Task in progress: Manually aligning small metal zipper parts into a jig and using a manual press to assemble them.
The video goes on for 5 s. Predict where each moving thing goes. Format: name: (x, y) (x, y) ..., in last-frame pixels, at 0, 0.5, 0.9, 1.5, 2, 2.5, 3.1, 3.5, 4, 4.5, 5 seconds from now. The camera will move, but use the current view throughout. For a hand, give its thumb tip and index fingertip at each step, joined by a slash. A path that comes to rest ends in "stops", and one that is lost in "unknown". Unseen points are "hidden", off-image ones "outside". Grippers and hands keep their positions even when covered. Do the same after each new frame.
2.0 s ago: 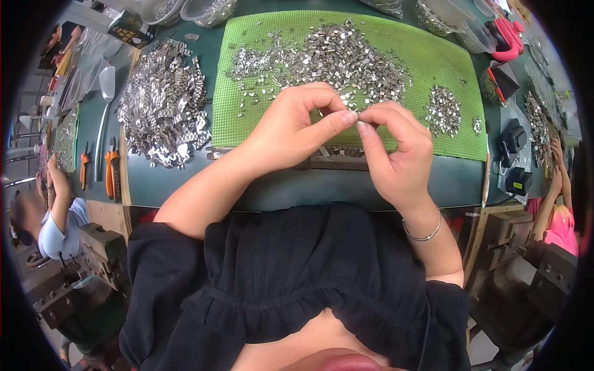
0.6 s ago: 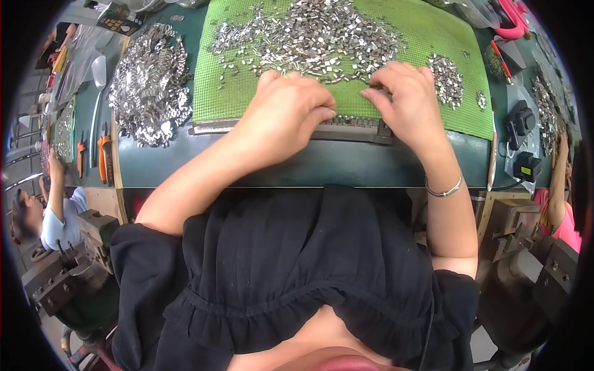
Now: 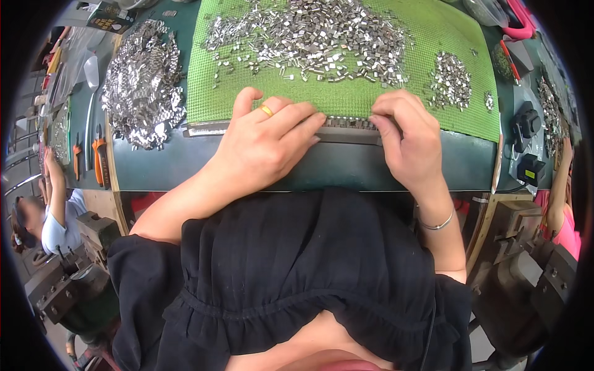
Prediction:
left hand: (304, 135)/(318, 119) (307, 112)/(315, 95) (321, 77)/(314, 74) (335, 122)/(349, 102) (329, 81)/(324, 75) (328, 75)/(320, 69) (311, 120)/(312, 118) (306, 128)/(314, 110) (356, 139)/(374, 125) (338, 131)/(364, 83) (238, 128)/(229, 89)
right hand: (373, 117)/(378, 114) (367, 133)/(364, 115) (366, 139)/(366, 118) (356, 139)/(354, 117) (385, 93)/(385, 85) (384, 94)/(387, 93) (388, 101)/(385, 88) (376, 77)/(374, 75) (401, 118)/(402, 119) (383, 118)/(383, 119) (380, 139)/(372, 116)

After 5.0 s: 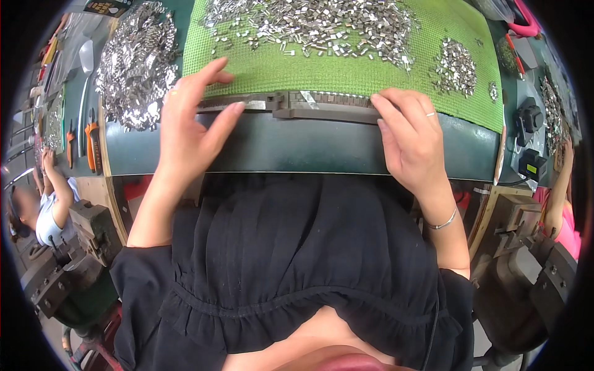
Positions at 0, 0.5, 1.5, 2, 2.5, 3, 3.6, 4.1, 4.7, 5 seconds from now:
left hand: (235, 106)/(227, 64) (191, 132)/(167, 117) (358, 127)/(379, 95) (396, 85)/(394, 81) (394, 59)/(398, 51) (353, 82)/(352, 77) (363, 108)/(366, 102) (361, 120)/(372, 113) (387, 70)/(390, 64) (386, 63)/(389, 58)
right hand: (384, 121)/(377, 97) (422, 128)/(427, 103) (417, 58)/(417, 58) (423, 99)/(422, 94) (424, 93)/(425, 96) (393, 112)/(393, 110) (385, 131)/(388, 123) (433, 114)/(436, 87) (477, 43)/(475, 35) (477, 40)/(477, 35)

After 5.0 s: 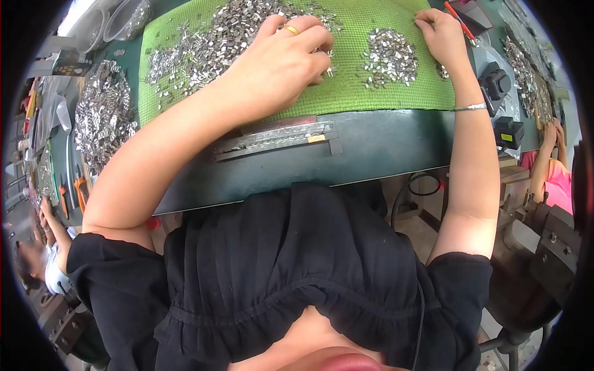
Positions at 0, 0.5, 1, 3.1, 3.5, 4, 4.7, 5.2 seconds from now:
left hand: (314, 75)/(316, 69) (298, 80)/(303, 74) (321, 73)/(323, 68) (289, 138)/(294, 134) (289, 140)/(295, 132) (289, 147)/(289, 140) (227, 90)/(225, 85) (220, 135)/(223, 128)
right hand: (421, 21)/(421, 16) (432, 17)/(434, 13) (355, 88)/(357, 94) (324, 131)/(325, 129) (323, 129)/(325, 129) (324, 137)/(321, 125) (263, 97)/(258, 93) (251, 89)/(249, 92)

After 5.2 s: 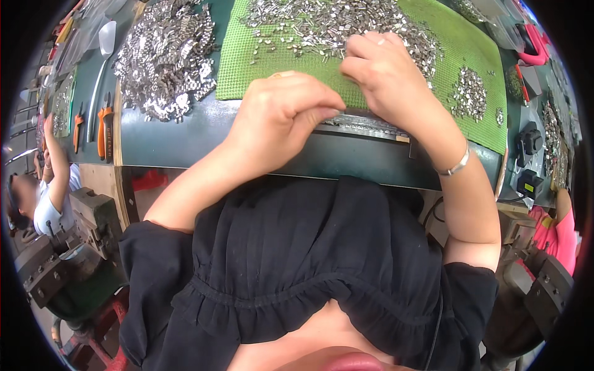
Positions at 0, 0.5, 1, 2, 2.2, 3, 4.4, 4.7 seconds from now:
left hand: (325, 106)/(334, 102) (336, 123)/(341, 118) (342, 72)/(342, 59) (286, 85)/(303, 76) (297, 85)/(302, 78) (347, 130)/(350, 122) (351, 122)/(356, 117) (350, 130)/(358, 120)
right hand: (356, 75)/(352, 77) (389, 99)/(390, 99) (392, 115)/(393, 113) (383, 137)/(384, 130) (382, 139)/(385, 130) (370, 74)/(377, 69) (378, 138)/(375, 128) (379, 103)/(376, 84)

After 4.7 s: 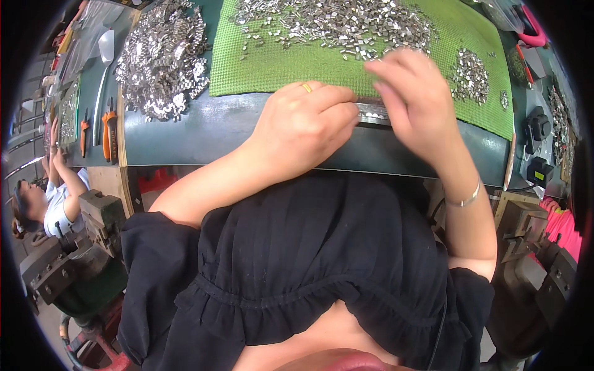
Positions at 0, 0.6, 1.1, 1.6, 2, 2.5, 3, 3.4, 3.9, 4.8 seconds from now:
small silver metal part: hidden (352, 59) (358, 46) (420, 78) (414, 153) (394, 156) (403, 174) (399, 126) (402, 117) (370, 112)
left hand: (347, 119)/(354, 107) (323, 63)/(326, 49) (352, 56)/(349, 47) (348, 107)/(350, 101) (345, 119)/(350, 110) (331, 127)/(355, 95) (328, 121)/(341, 86) (376, 119)/(383, 109) (375, 115)/(372, 110) (318, 95)/(311, 85)
right hand: (375, 89)/(371, 70) (356, 61)/(360, 62) (358, 41)/(351, 46) (427, 82)/(416, 70) (437, 94)/(436, 91) (407, 172)/(403, 161) (408, 180)/(410, 173) (396, 134)/(402, 129) (407, 115)/(411, 111) (379, 111)/(381, 110)

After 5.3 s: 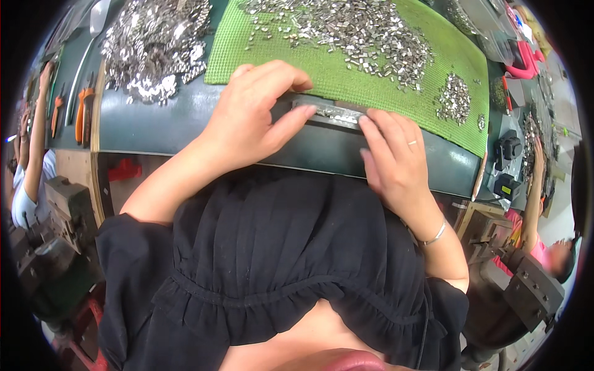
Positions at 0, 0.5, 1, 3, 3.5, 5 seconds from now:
grey slotted metal jig with brass stop: (336, 114) (357, 127) (489, 243) (493, 235) (492, 240) (437, 113)
manual press handwheel: hidden (452, 363) (452, 363) (459, 353) (472, 358) outside
left hand: (305, 107)/(303, 86) (295, 131)/(297, 108) (492, 213)/(502, 208) (476, 244)/(501, 216) (475, 249)/(501, 222) (381, 176)/(413, 141)
right hand: (369, 152)/(369, 118) (392, 170)/(404, 132) (463, 267)/(477, 266) outside outside (423, 145)/(430, 137)

